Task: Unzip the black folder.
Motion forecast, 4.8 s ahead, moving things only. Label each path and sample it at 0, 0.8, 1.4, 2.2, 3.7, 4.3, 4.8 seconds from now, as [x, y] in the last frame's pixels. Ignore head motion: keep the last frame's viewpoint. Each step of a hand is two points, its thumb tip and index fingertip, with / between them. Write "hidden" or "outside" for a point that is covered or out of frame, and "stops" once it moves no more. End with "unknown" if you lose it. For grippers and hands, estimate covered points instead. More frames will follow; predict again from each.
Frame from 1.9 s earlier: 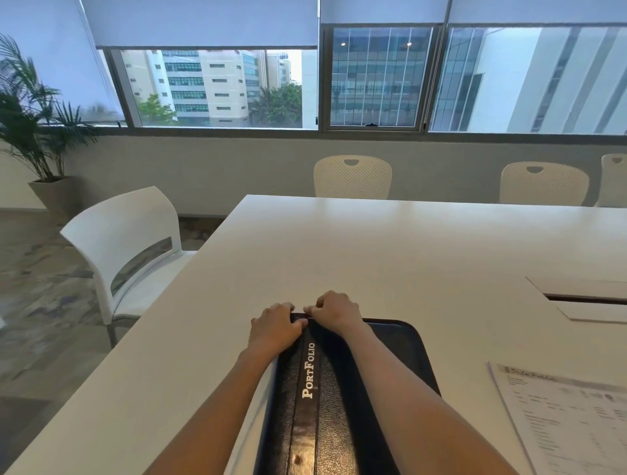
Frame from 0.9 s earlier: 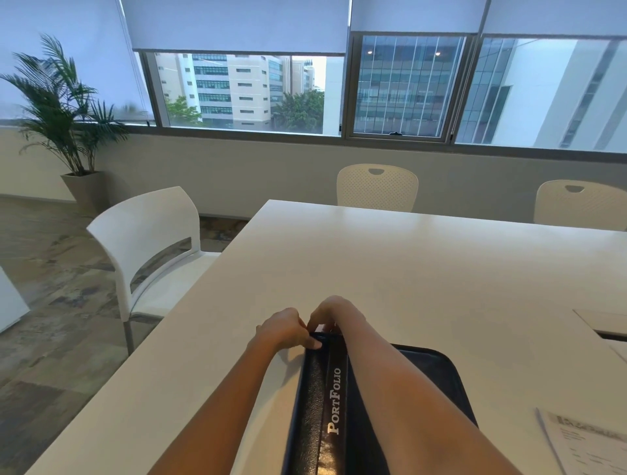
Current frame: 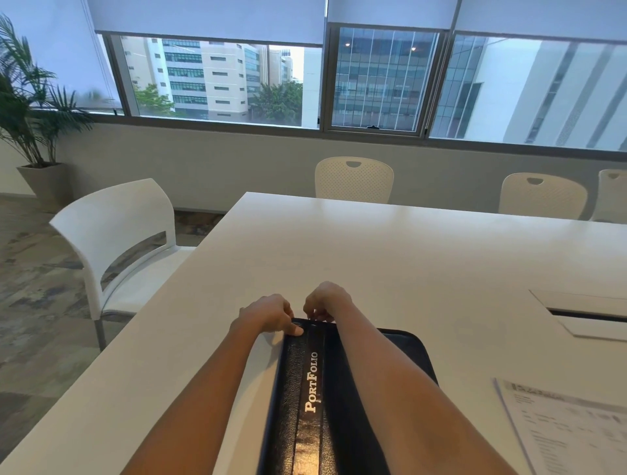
black zippered portfolio folder: [345, 411] [349, 415] [351, 416] [355, 425] [369, 452] [354, 466] [351, 465]
left hand: [300, 330]/[291, 321] [304, 323]/[300, 318] [309, 321]/[303, 315] [323, 317]/[319, 317] [386, 327]/[390, 319] [458, 430]/[455, 399] [450, 425]/[445, 400]
right hand: [305, 318]/[309, 318] [313, 321]/[316, 323] [318, 319]/[319, 320] [417, 332]/[414, 334] [462, 430]/[452, 423] [466, 444]/[458, 438] outside

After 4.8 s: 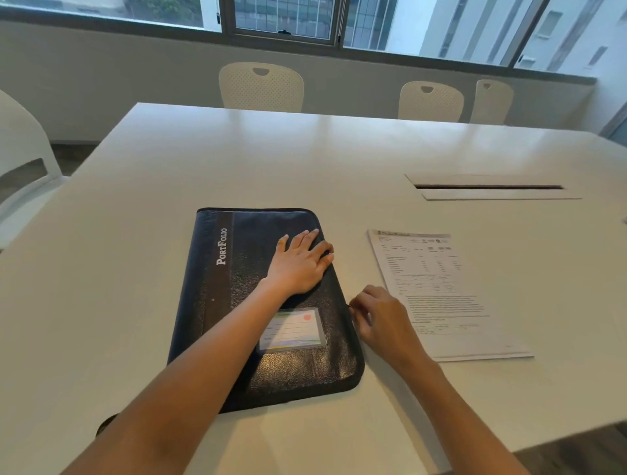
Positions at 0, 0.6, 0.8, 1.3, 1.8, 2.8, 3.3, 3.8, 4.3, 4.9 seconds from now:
black zippered portfolio folder: [260, 294] [258, 291] [257, 288] [257, 290] [259, 293] [262, 290] [260, 290] [278, 292] [277, 292] [275, 286]
left hand: [329, 256]/[329, 245] [356, 292]/[345, 291] [356, 293]/[346, 291] [354, 293]/[342, 290] [339, 386]/[348, 360] [287, 418]/[308, 411] [281, 419]/[295, 413] [179, 450]/[201, 434] [163, 460]/[187, 439] [307, 388]/[290, 313]
right hand: [352, 313]/[350, 313] [356, 330]/[355, 331] [362, 353]/[361, 356] [347, 405]/[348, 404] [362, 372]/[339, 349] [361, 379]/[344, 354] [359, 380]/[344, 356] [381, 372]/[366, 346] [377, 379]/[363, 350] [373, 363]/[377, 319]

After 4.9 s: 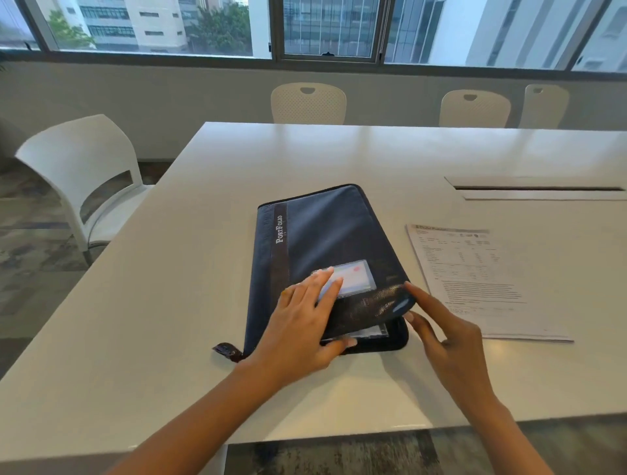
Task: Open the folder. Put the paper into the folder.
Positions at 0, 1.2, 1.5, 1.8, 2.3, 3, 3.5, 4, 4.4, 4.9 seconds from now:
black zippered portfolio folder: [323, 264] [246, 281] [244, 283] [245, 284] [245, 279] stops
stack of printed paper: [475, 279] [475, 279] [475, 279] [475, 279] [475, 279] [475, 279] [481, 278] [491, 277] [499, 236] [530, 202]
left hand: [352, 335]/[338, 277] [135, 311]/[11, 310] [143, 331]/[126, 289] [157, 332]/[147, 300] [253, 287]/[212, 260] [435, 274]/[406, 247] [443, 283]/[421, 254] [441, 281]/[421, 254] [444, 222]/[436, 219] [464, 198]/[464, 193]
right hand: [408, 318]/[412, 280] [350, 317]/[349, 292] [348, 317]/[348, 293] [348, 317]/[349, 292] [352, 314]/[350, 292] [472, 280]/[485, 269] [504, 270]/[531, 286] [516, 271]/[519, 263] [536, 246]/[528, 234] [543, 229]/[543, 209]

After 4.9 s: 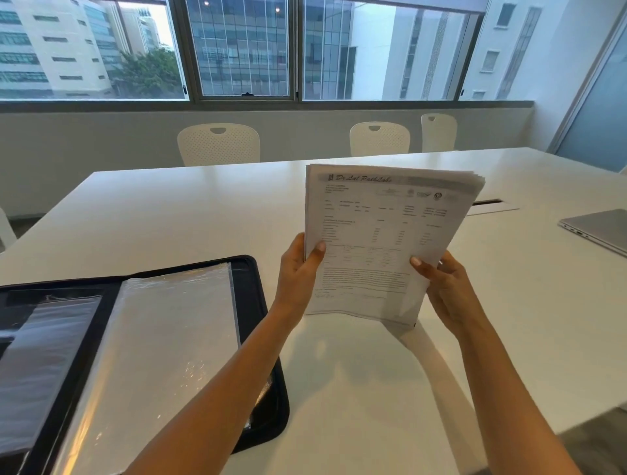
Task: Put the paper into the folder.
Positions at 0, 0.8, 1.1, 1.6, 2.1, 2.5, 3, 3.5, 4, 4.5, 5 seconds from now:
black zippered portfolio folder: [93, 370] [93, 370] [93, 370] [93, 370] [95, 374] [79, 371] [92, 351] [93, 364] [104, 357] stops
stack of printed paper: [377, 245] [328, 231] [317, 228] [337, 235] [331, 231] [345, 245] [327, 255] [309, 270] [325, 275] [315, 276] [302, 286]
left hand: [325, 244]/[329, 237] [284, 246]/[293, 235] [288, 257]/[288, 247] [273, 269]/[247, 259] [276, 303]/[258, 283] [273, 339]/[268, 308] [219, 450]/[243, 404] [197, 466]/[207, 453] [239, 361]/[217, 360] [220, 355]/[214, 361] [213, 345]/[209, 358]
right hand: [411, 264]/[410, 242] [401, 262]/[395, 251] [355, 277]/[354, 260] [358, 269]/[361, 253] [373, 272]/[372, 257] [382, 285]/[381, 271] [362, 290]/[365, 275] [350, 304]/[351, 293] [363, 311]/[365, 294] [361, 311]/[361, 294] [359, 292]/[349, 285]

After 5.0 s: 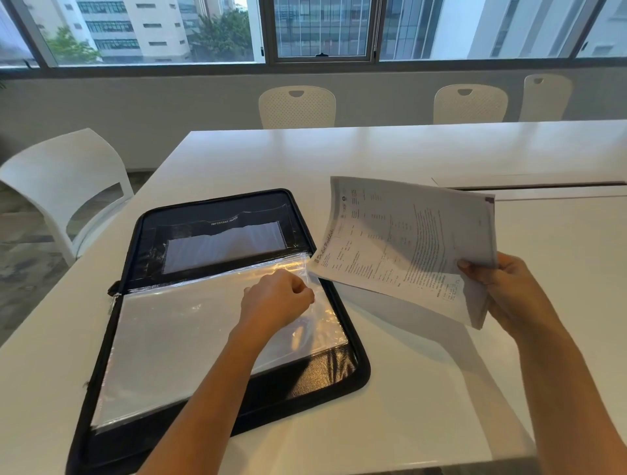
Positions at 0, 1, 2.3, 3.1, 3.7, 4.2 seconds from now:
stack of printed paper: [411, 245] [406, 289] [380, 270] [283, 311] [248, 327] [188, 346]
left hand: [311, 290]/[306, 301] [331, 280]/[310, 282] [336, 328]/[323, 289] [333, 353]/[326, 316] [337, 350]/[327, 316] [338, 359]/[327, 318]
right hand: [458, 261]/[450, 252] [463, 310]/[452, 304] [438, 282]/[426, 274] [347, 285]/[349, 284] [355, 285]/[346, 282] [312, 291]/[315, 296]

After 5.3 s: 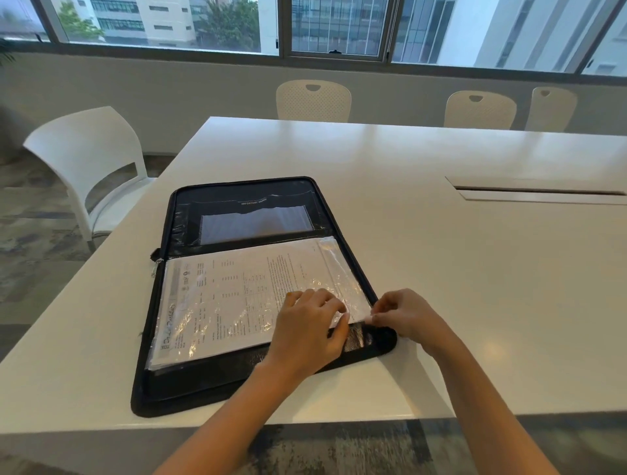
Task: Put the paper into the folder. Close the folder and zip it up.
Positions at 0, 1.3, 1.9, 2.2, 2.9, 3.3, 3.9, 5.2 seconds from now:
black zippered portfolio folder: [253, 260] [252, 256] [249, 258] [252, 256] [257, 250] [297, 252] [336, 252] [328, 253]
left hand: [350, 318]/[344, 309] [370, 314]/[358, 276] [256, 251]/[227, 223] [167, 239]/[120, 234] [158, 167]/[148, 174] [285, 131]/[284, 159] [337, 274]/[331, 246] [252, 328]/[260, 323]
right hand: [362, 318]/[371, 316] [370, 276]/[381, 259] [372, 250]/[372, 234] [371, 240]/[374, 225] [342, 231]/[336, 217] [349, 161]/[333, 164] [397, 249]/[395, 240] [243, 345]/[267, 339]

